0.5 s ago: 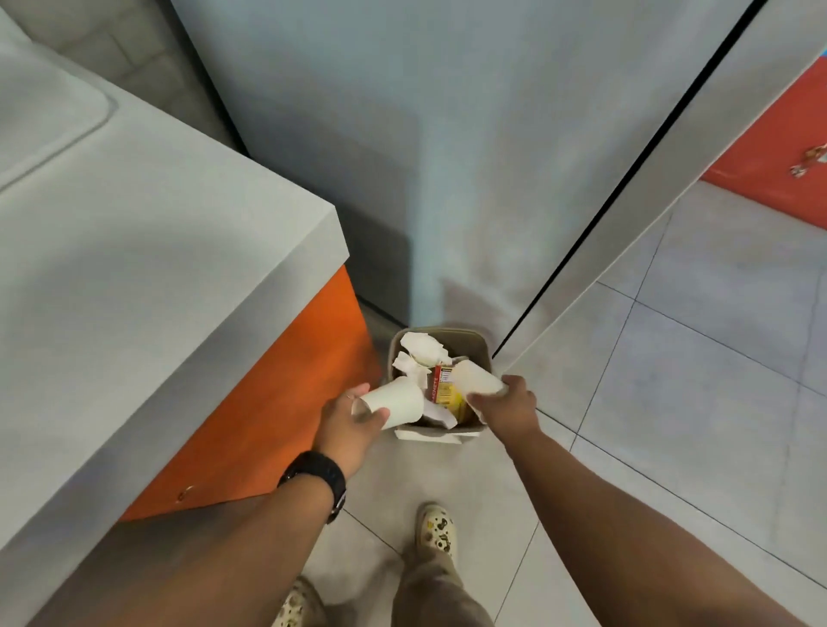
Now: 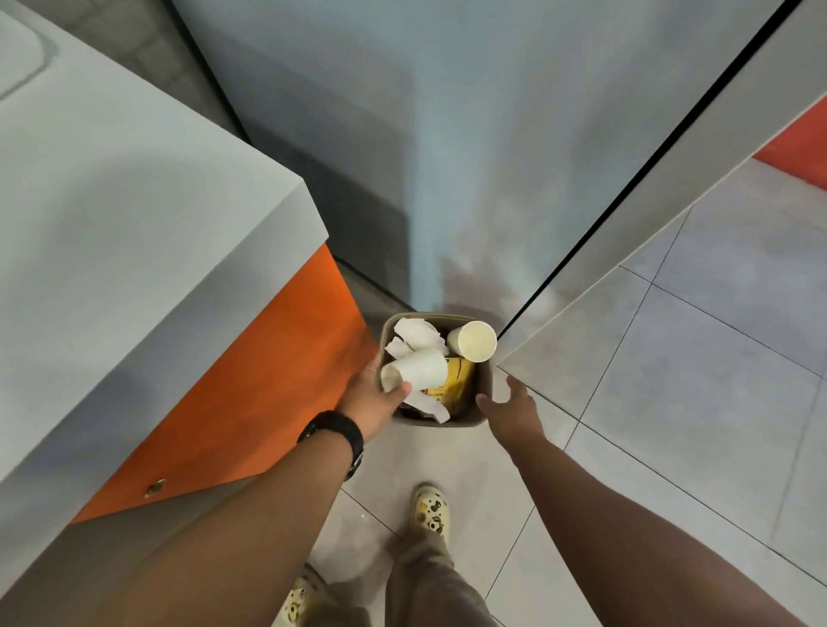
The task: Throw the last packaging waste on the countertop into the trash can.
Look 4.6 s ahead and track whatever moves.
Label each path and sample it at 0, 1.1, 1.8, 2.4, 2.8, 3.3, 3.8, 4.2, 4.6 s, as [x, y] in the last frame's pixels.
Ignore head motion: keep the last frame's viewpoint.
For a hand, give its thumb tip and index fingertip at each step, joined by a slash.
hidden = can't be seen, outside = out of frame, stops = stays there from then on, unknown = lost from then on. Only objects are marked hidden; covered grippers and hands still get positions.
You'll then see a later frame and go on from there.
left hand: [405, 388]/[383, 360] [152, 454]/[167, 418] outside outside outside outside outside outside outside
right hand: [480, 394]/[511, 376] [193, 360]/[201, 385] outside outside outside outside outside outside outside

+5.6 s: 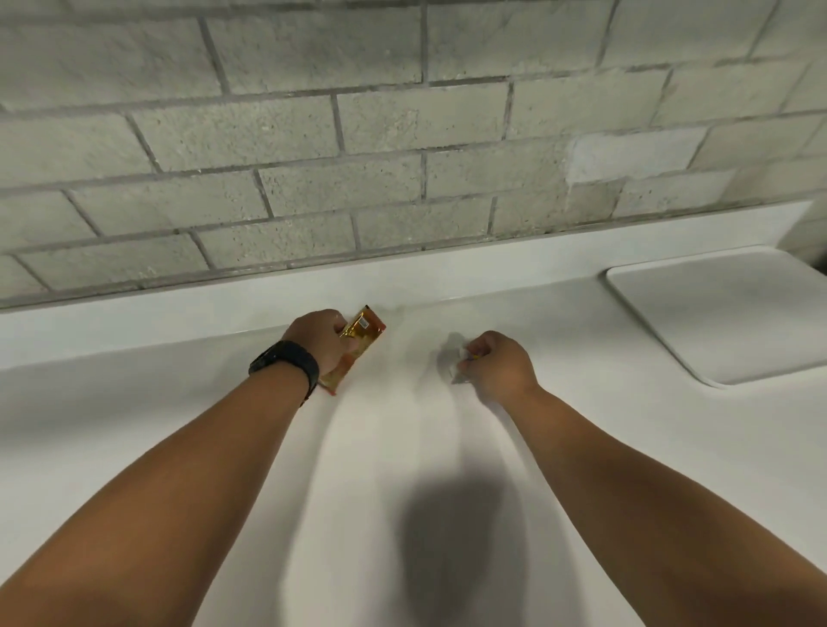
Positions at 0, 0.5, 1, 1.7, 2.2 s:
gold and orange sachet wrapper: [351, 346] [510, 410] outside outside outside
small tea bag with yellow tag: [461, 362] [594, 408] outside outside outside
small gray tea bag: [459, 374] [573, 414] outside outside outside
left hand: [355, 336]/[346, 338] [519, 401]/[509, 403] outside outside outside
right hand: [464, 369]/[468, 358] [580, 417]/[596, 406] outside outside outside

